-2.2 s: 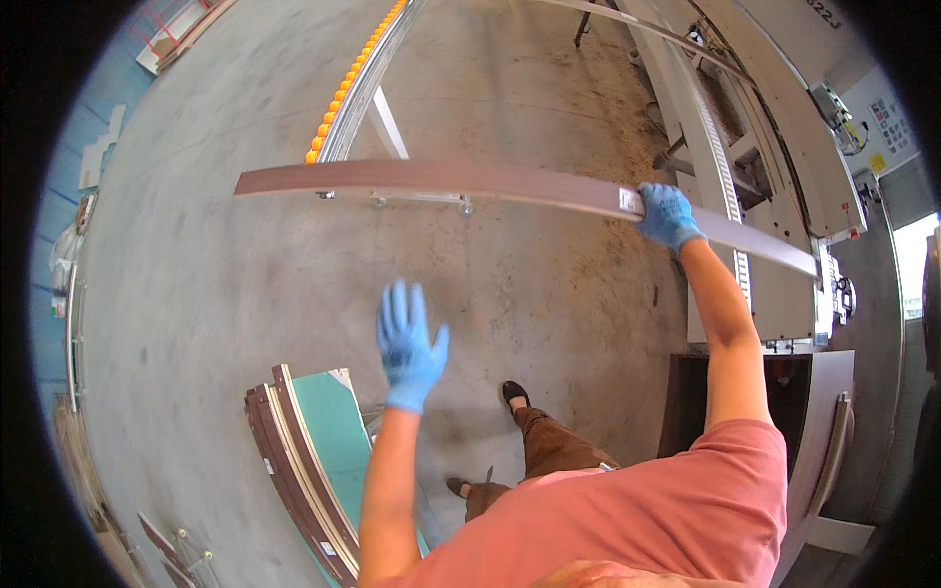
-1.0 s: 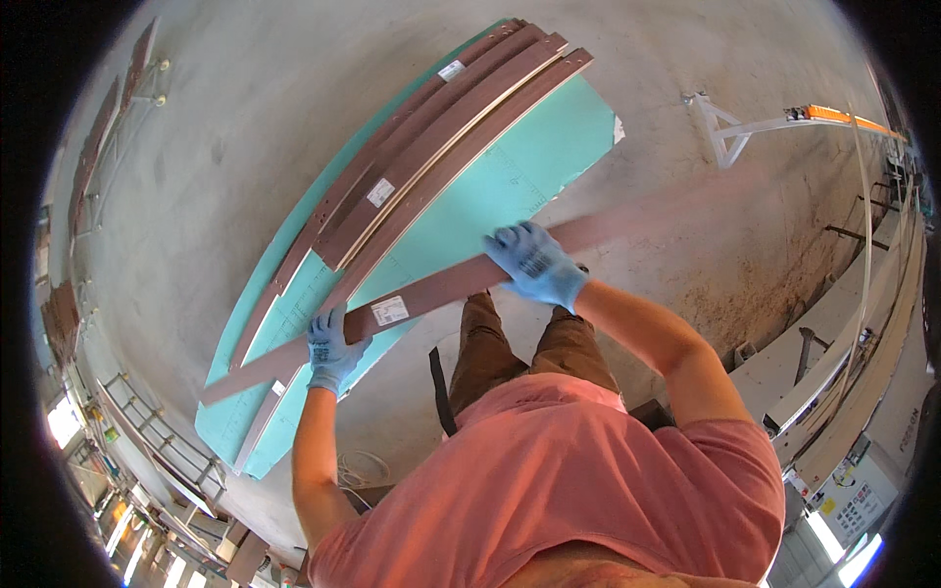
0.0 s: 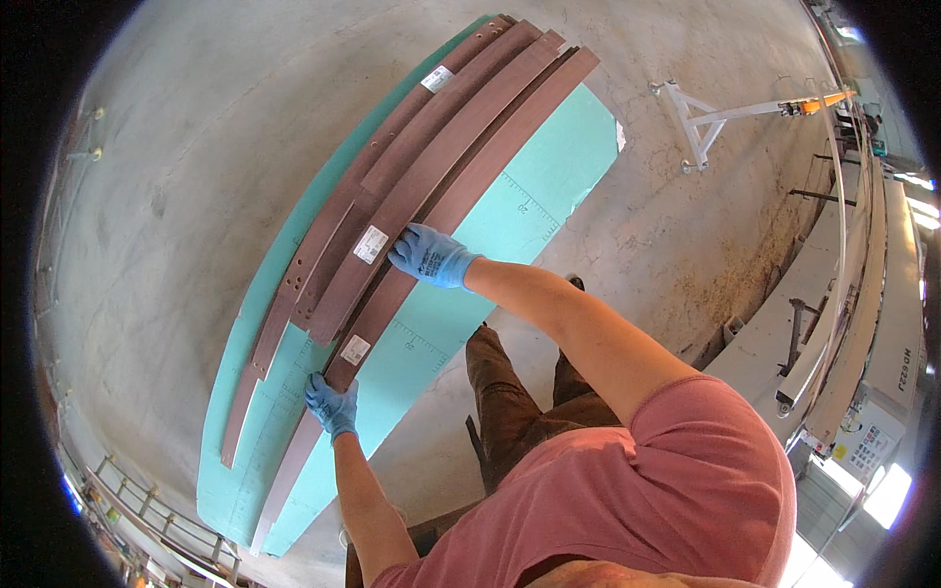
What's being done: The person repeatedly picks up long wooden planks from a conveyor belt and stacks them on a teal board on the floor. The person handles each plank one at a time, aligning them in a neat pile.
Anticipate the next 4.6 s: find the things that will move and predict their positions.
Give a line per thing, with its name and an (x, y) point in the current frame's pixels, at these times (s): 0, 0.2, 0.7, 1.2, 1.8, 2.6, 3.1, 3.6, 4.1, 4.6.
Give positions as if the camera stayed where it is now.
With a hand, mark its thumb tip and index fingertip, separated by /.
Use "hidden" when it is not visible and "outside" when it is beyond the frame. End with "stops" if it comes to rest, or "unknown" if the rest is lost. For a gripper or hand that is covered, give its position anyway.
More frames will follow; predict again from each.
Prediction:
long brown plank with white label: (407, 276) (409, 276) (407, 260) (461, 158) (461, 158) (461, 158) (461, 158) (461, 158) (461, 158) hidden
long brown plank with white label and holes: (842, 213) (842, 213) (842, 213) (799, 231) (746, 247) (641, 337) (474, 275) (431, 256) (429, 254) (412, 248)
left hand: (350, 382)/(318, 374) (352, 384)/(321, 375) (341, 384)/(308, 365) (373, 367)/(325, 358) (797, 260)/(829, 242) (455, 380)/(450, 305) (357, 410)/(312, 386) (345, 403)/(304, 385) (337, 409)/(298, 384) (332, 411)/(305, 392)
right hand: (414, 259)/(402, 253) (410, 261)/(401, 254) (442, 274)/(426, 261) (783, 248)/(815, 243) (794, 270)/(804, 261) (709, 343)/(722, 303) (504, 265)/(487, 237) (441, 244)/(426, 237) (501, 152)/(509, 161) (483, 158)/(498, 161)

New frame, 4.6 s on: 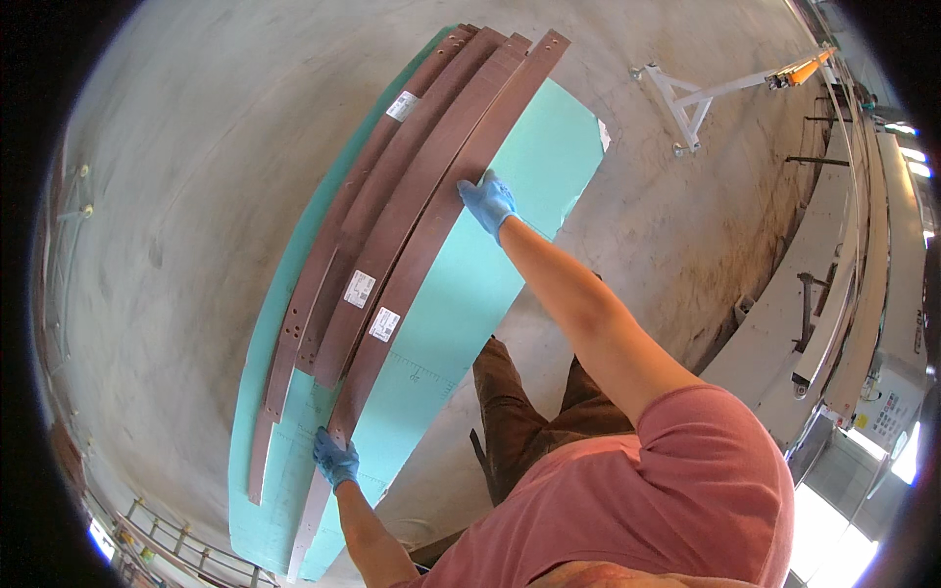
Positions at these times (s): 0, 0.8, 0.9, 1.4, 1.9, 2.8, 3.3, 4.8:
long brown plank with white label and holes: (403, 282) (394, 271) (388, 266) (380, 316) stops
long brown plank with white label and holes: (853, 169) (853, 169) (853, 169) (853, 169) (853, 169) (784, 214) (738, 230) (441, 428)
left hand: (349, 444)/(320, 428) (340, 449)/(298, 437) (346, 436)/(303, 426) (509, 343)/(478, 317) (607, 285)/(589, 278) (778, 144)/(763, 147) (714, 151)/(693, 141) (386, 496)/(387, 490)
right hand: (462, 180)/(480, 180) (448, 209)/(466, 201) (467, 219)/(482, 206) (704, 268)/(702, 260) (824, 257)/(840, 253) (794, 303)/(804, 295) (770, 336)/(790, 309) (478, 404)/(456, 382)

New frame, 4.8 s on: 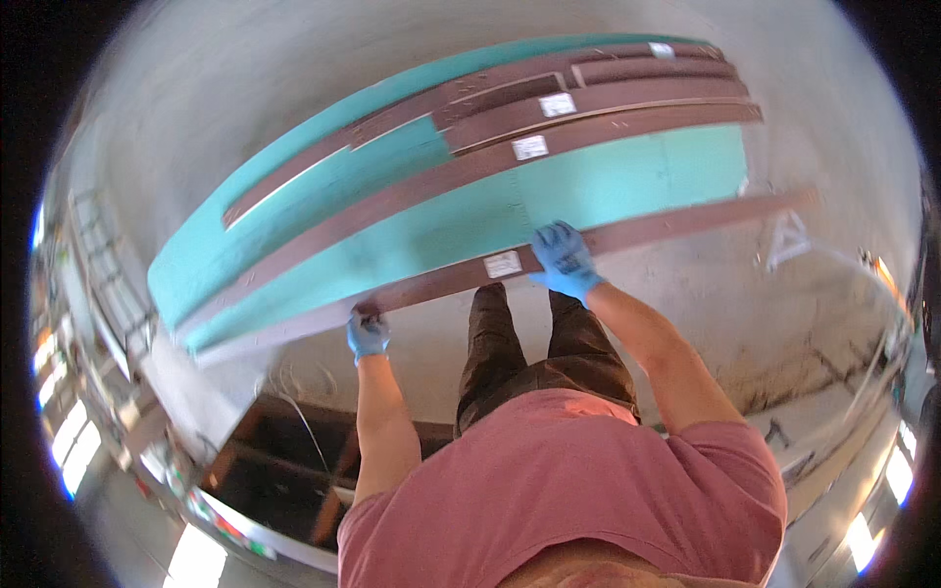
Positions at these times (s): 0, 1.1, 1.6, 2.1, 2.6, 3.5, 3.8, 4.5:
long brown plank with white label and holes: (493, 268) (482, 200) (472, 196) (517, 185) (564, 182) (609, 153) (535, 181) (535, 181)
long brown plank with white label and holes: (875, 383) (875, 383) (875, 383) (875, 383) (875, 383) (875, 383) (875, 383) (808, 367)
left hand: (357, 304)/(363, 299) (318, 270)/(319, 267) (305, 283)/(311, 292) (472, 230)/(477, 202) (568, 194)/(573, 160) (557, 190)/(556, 156) (581, 232)/(576, 209) (779, 373)/(793, 359)
right hand: (536, 275)/(540, 242) (576, 183)/(583, 182) (569, 188)/(573, 191) (577, 181)/(600, 157) (624, 152)/(639, 146) (700, 244)/(700, 245) (756, 386)/(765, 393) (781, 443)/(792, 445)

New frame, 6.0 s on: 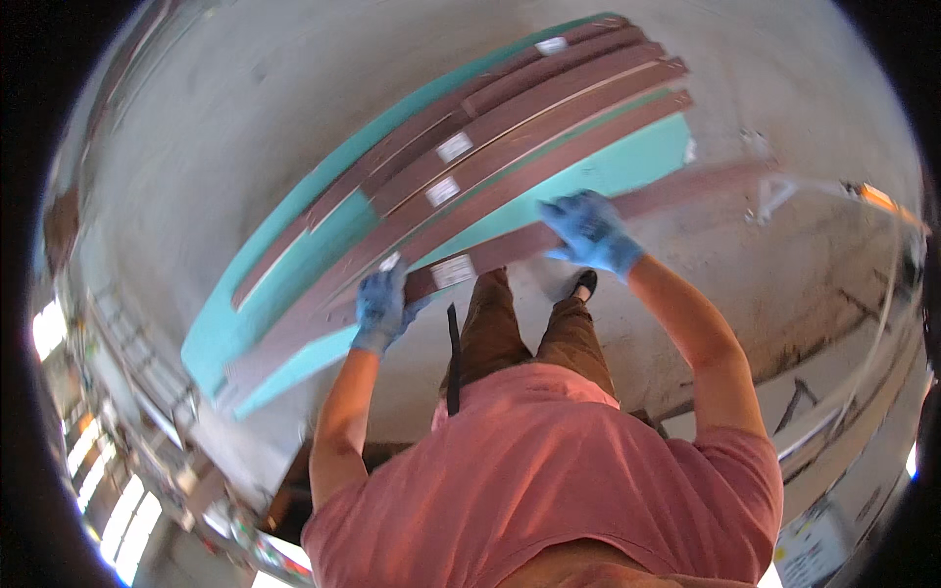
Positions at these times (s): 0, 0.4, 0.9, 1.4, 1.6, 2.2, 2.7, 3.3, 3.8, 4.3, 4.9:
long brown plank with white label and holes: (493, 254) (464, 194) (466, 186) (476, 167) (496, 153) (464, 177) stops
long brown plank with white label and holes: hidden (868, 253) (868, 253) (868, 253) (868, 253) (849, 345) (837, 349) (806, 388) (520, 218) (440, 88) (440, 96)
left hand: (427, 296)/(403, 254) (396, 257)/(371, 228) (408, 245)/(384, 219) (401, 239)/(376, 219) (403, 235)/(371, 215) (561, 273)/(542, 257) (763, 327)/(778, 297) (714, 354)/(731, 329) (511, 245)/(491, 187) (406, 162)/(375, 135) (385, 173)/(360, 148)
right hand: (555, 253)/(545, 209) (490, 199)/(479, 164) (495, 170)/(486, 150) (513, 175)/(507, 158) (579, 212)/(588, 189) (803, 386)/(822, 389) (796, 393)/(808, 393) (721, 377)/(747, 343) (643, 246)/(648, 189) (490, 109)/(478, 76) (448, 108)/(455, 91)

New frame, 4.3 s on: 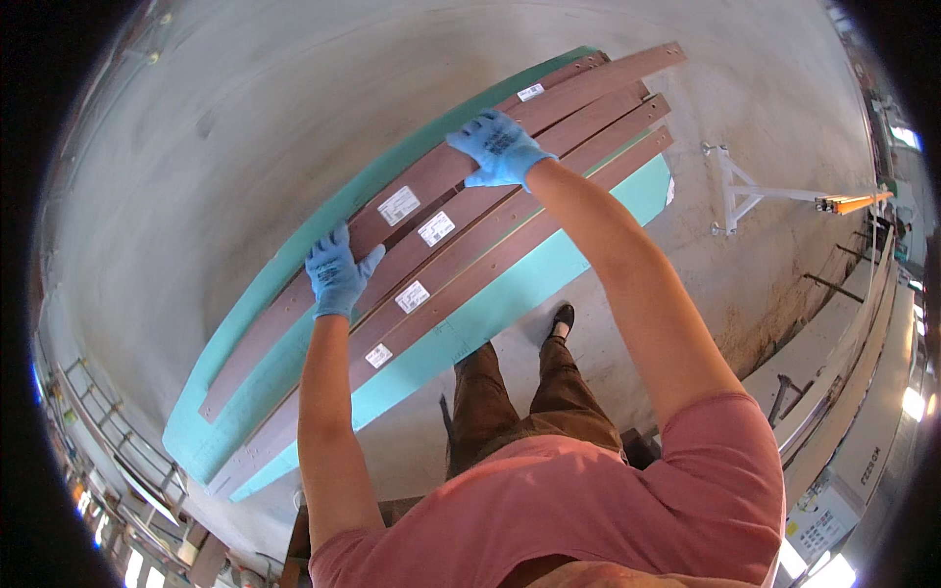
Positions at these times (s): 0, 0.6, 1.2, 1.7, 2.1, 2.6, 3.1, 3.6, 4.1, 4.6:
long brown plank with white label and holes: (429, 179) (417, 174) (416, 180) (404, 187) (425, 166) (507, 119) stops
long brown plank with white label and holes: hidden (858, 234) (858, 234) (858, 234) (858, 234) (858, 234) (858, 234) (822, 267) (807, 272) (748, 305)
left hand: (381, 249)/(341, 218) (355, 256)/(323, 229) (341, 266)/(324, 239) (318, 289)/(301, 258) (342, 261)/(318, 218) (446, 251)/(429, 203) (622, 308)/(615, 266) (672, 306)/(662, 278) (764, 244)/(748, 227) (777, 236)/(767, 227)
right hand: (470, 179)/(453, 141) (419, 179)/(424, 156) (409, 187)/(412, 169) (418, 174)/(426, 151) (453, 173)/(462, 135) (732, 313)/(750, 305) (805, 353)/(816, 355) (822, 333)/(834, 335) (812, 348)/(814, 350) (760, 377)/(770, 372)

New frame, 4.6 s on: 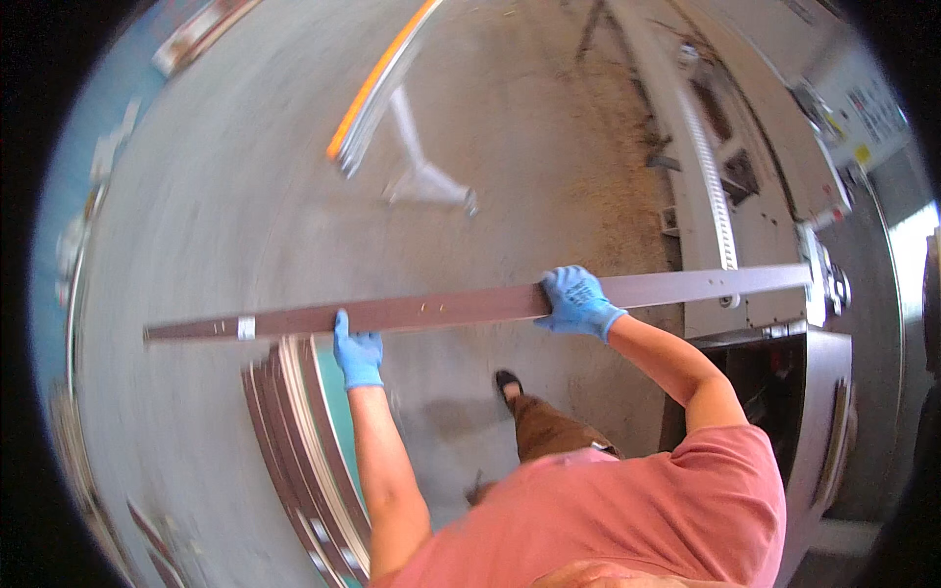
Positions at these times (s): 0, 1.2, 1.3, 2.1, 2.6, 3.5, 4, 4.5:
long brown plank with white label and holes: (448, 309) outside outside (391, 569) (385, 558) (336, 486) stops
left hand: (336, 306)/(343, 298) outside outside outside outside outside/(425, 587) (416, 526)/(419, 523) (498, 464)/(492, 463)
right hand: (542, 317)/(551, 287) (404, 558)/(376, 556) (399, 553)/(373, 550) (379, 515)/(374, 495) (366, 497)/(372, 492) (455, 510)/(461, 496) (674, 350)/(688, 336) (763, 242)/(768, 216)

